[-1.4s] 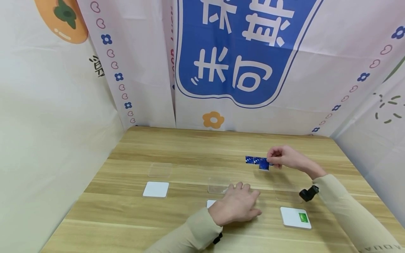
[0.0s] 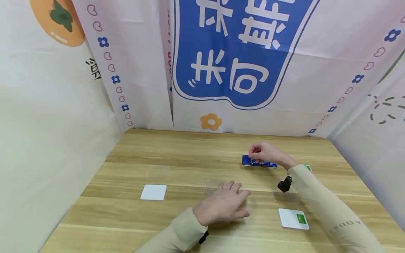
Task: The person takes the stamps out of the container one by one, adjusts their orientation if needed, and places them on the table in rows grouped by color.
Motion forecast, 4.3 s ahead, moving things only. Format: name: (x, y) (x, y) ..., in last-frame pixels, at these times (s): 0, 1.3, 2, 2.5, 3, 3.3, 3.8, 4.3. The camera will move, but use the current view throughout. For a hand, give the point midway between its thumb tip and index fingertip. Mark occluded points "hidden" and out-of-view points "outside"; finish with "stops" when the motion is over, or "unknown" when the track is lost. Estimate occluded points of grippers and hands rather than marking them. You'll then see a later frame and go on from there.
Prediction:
left hand: (245, 203) (242, 208) (240, 211) (240, 211) (240, 210) (242, 209) (245, 206) (248, 204)
right hand: (244, 156) (236, 156) (235, 157) (235, 157) (236, 156) (238, 156) (242, 154) (245, 154)

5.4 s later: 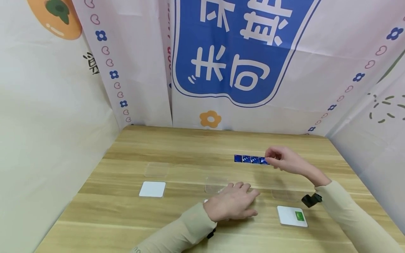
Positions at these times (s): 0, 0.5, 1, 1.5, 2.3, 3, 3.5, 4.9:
left hand: (253, 203) (257, 205) (262, 206) (265, 208) (277, 217) stops
right hand: (260, 160) (267, 168) (275, 177) (283, 190) (291, 206) (291, 211) (291, 211) (293, 213)

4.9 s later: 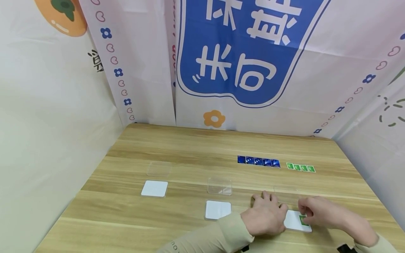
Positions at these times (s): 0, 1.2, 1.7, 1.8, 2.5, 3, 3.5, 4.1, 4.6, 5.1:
green stamp with white border: (304, 221) (304, 221) (304, 217) (304, 215) (305, 204) (307, 199) (310, 194) (314, 188) (316, 184) (317, 178)
right hand: (297, 217) (296, 215) (298, 213) (299, 212) (301, 200) (301, 194) (303, 190) (306, 183) (309, 179) (309, 173)

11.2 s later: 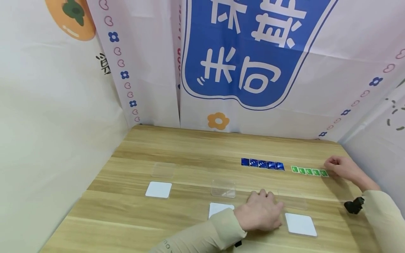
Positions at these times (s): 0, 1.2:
left hand: (276, 216) (265, 197)
right hand: (318, 164) (304, 155)

